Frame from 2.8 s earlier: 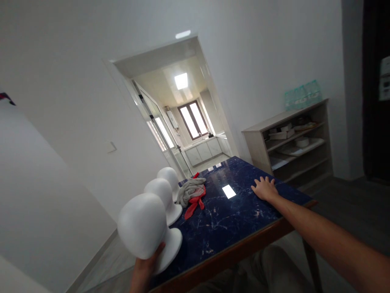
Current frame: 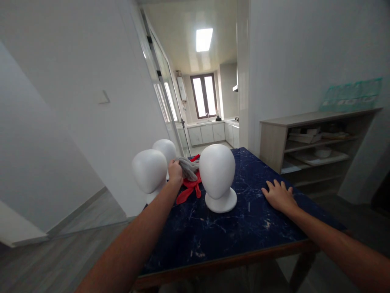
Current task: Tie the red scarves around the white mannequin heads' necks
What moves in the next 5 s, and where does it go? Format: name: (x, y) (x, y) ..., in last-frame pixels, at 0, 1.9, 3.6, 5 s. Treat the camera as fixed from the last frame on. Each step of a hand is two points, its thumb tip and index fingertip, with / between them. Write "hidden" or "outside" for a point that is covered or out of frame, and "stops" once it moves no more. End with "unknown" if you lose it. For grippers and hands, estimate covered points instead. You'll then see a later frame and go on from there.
grey scarf: (188, 168) hidden hidden (214, 217)
right hand: (264, 187)/(268, 182) (265, 184)/(263, 183) (210, 258)/(209, 254) (245, 223)/(223, 223)

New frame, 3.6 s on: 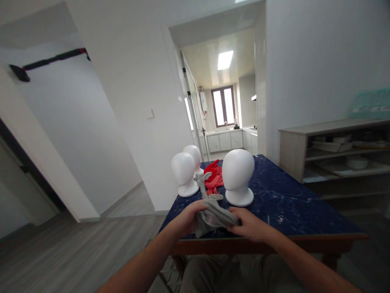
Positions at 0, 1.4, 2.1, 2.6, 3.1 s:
grey scarf: (213, 215) (236, 179) (300, 141) (282, 152) (273, 187)
left hand: (210, 206)/(216, 207) (205, 94)/(213, 89) (182, 109)/(192, 108) (203, 130)/(205, 133) (215, 168)/(214, 167)
right hand: (230, 229)/(229, 228) (253, 189)/(240, 194) (292, 139)/(292, 138) (276, 131)/(279, 134) (260, 167)/(262, 166)

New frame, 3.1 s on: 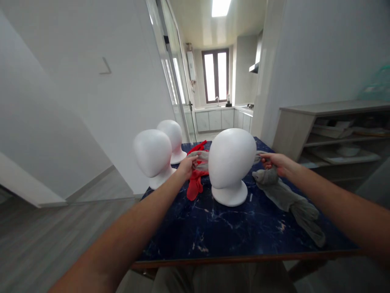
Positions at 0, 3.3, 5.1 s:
grey scarf: (274, 183) (323, 257) (312, 261)
right hand: (259, 156)/(262, 155) (240, 194)/(231, 193) (281, 200)/(285, 199)

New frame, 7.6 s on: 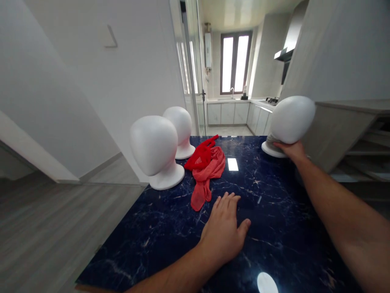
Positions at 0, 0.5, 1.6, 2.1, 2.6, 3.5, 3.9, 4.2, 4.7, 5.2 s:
white mannequin head: (156, 151) (156, 151) (157, 154) (154, 157) (209, 166) (255, 202) stops
bright red scarf: (202, 154) (202, 154) (202, 154) (202, 154) (202, 154) (202, 154) (202, 154) (203, 152) (130, 117) hidden
left hand: (247, 222)/(242, 198) (247, 219)/(241, 196) (169, 177)/(156, 167) (164, 178)/(160, 171) (213, 195)/(202, 171) (213, 207)/(212, 182) (199, 170)/(200, 169) (200, 154)/(198, 157) unknown

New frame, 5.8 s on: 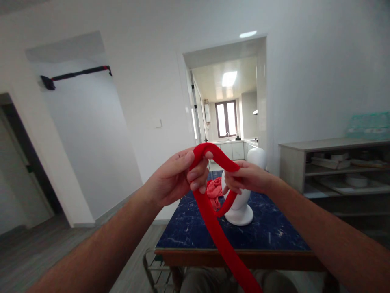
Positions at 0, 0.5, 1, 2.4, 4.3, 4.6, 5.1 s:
bright red scarf: (207, 152) (212, 166) (198, 141) (261, 142) (260, 197) (258, 204) (245, 215)
left hand: (198, 154)/(210, 159) (232, 167)/(224, 178) (218, 115)/(233, 110) (203, 123)/(207, 100) (216, 216)/(210, 218) (242, 218)/(242, 227) (247, 222)/(247, 214)
right hand: (226, 173)/(234, 182) (219, 167)/(222, 165) (229, 196)/(233, 195) (316, 153)/(333, 171) (260, 182)/(257, 182) (259, 191)/(257, 192) (254, 216)/(251, 210)

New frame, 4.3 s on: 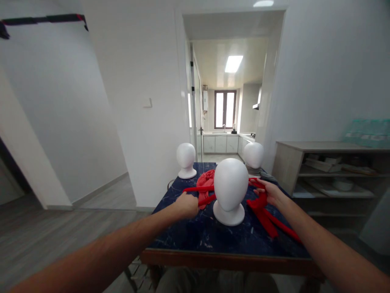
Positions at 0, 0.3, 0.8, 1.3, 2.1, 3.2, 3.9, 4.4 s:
bright red scarf: (257, 199) (255, 207) (238, 216) (249, 217) (231, 222) (242, 225) (256, 212) (249, 205)
left hand: (203, 214)/(197, 216) (233, 220)/(231, 230) (238, 224)/(238, 214) (242, 223)/(239, 208) (230, 218)/(231, 212) (229, 230)/(222, 195) stops
right hand: (255, 181)/(252, 180) (253, 191)/(251, 191) (245, 217)/(243, 210) (230, 218)/(230, 219) (238, 223)/(233, 221) (256, 223)/(249, 218) (318, 235)/(318, 232) (293, 205)/(290, 205)

